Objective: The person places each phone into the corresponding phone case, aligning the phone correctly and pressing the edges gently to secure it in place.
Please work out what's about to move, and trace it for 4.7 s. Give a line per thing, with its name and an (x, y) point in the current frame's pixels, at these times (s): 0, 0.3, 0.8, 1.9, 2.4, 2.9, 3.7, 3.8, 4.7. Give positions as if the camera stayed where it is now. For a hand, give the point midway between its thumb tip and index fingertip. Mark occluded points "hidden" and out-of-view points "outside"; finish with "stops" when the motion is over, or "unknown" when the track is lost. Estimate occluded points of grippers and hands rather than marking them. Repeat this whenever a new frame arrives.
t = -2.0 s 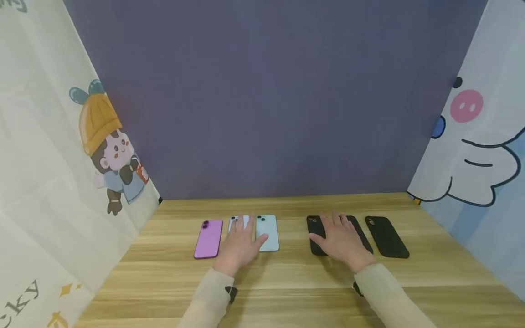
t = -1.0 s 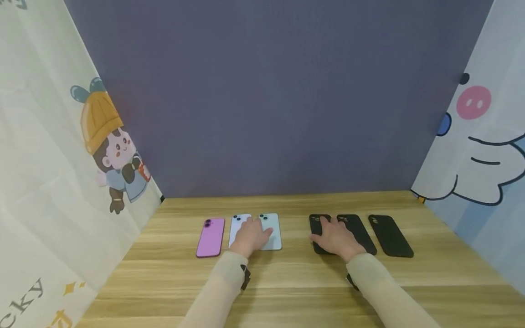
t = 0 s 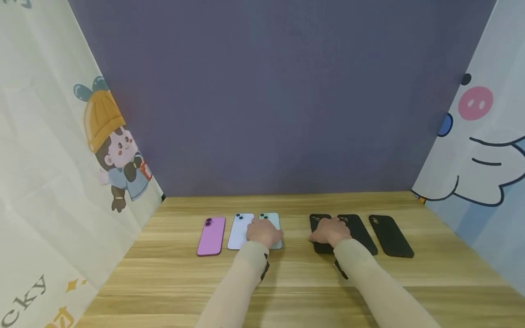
light blue phone: (271, 231) (271, 231) (271, 231) (272, 232) (272, 232) (274, 233) (277, 234) (277, 234) (283, 229)
black phone case: (322, 233) (322, 233) (322, 233) (322, 233) (322, 233) (324, 235) (318, 231) (316, 230) (301, 226)
left hand: (274, 234) (276, 233) (277, 235) (274, 233) (268, 231) (262, 228) (271, 235) (271, 236) (281, 231)
right hand: (320, 235) (320, 234) (320, 235) (321, 234) (322, 235) (323, 237) (316, 238) (316, 238) (301, 230)

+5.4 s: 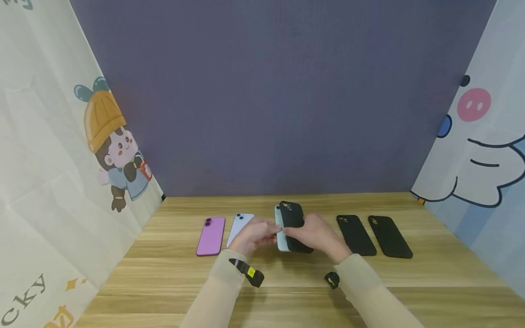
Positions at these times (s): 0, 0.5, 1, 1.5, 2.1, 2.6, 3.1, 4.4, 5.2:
black phone case: (296, 227) (296, 225) (293, 227) (293, 227) (292, 228) (291, 230) (291, 230) (295, 239) (293, 245)
right hand: (294, 231) (294, 226) (302, 221) (302, 226) (302, 227) (301, 229) (302, 225) (307, 220) (303, 224)

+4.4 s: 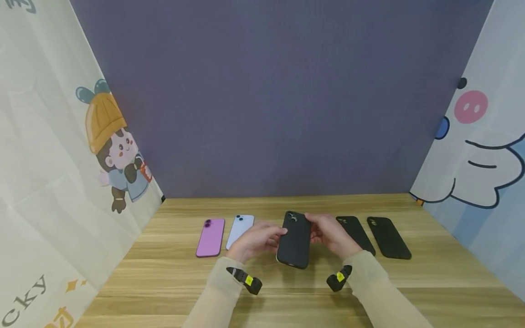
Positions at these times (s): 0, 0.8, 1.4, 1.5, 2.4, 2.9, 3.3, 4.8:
black phone case: (294, 240) (293, 245) (295, 235) (295, 234) (291, 226) (288, 226) stops
left hand: (290, 237) (289, 240) (285, 236) (285, 238) (272, 225) (270, 218) stops

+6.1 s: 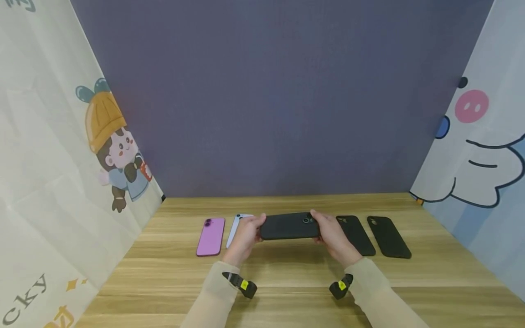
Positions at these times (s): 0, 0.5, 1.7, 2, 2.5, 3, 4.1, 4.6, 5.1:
left hand: (270, 220) (271, 220) (272, 224) (272, 223) (273, 227) (282, 227) (281, 227) (279, 226) (281, 232)
right hand: (312, 217) (314, 216) (314, 217) (313, 219) (313, 219) (310, 223) (304, 230) (299, 232) (299, 235)

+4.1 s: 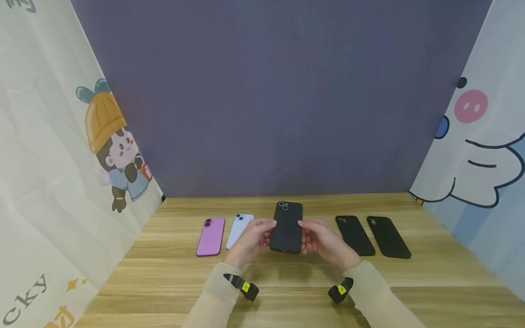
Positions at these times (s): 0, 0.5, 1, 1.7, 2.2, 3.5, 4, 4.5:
black phone case: (287, 227) (286, 224) (285, 227) (282, 233) (280, 235) (275, 236) (269, 234) (269, 235)
left hand: (281, 227) (279, 226) (281, 231) (286, 230) (287, 231) (283, 237) (278, 237) (278, 237)
right hand: (303, 229) (299, 232) (298, 235) (295, 239) (292, 241) (322, 232) (338, 235) (344, 230)

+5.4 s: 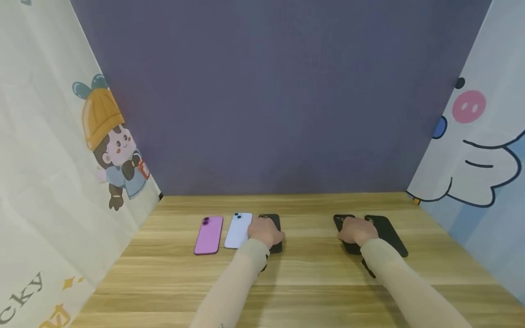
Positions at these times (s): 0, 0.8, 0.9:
left hand: (277, 235) (265, 227) (261, 227)

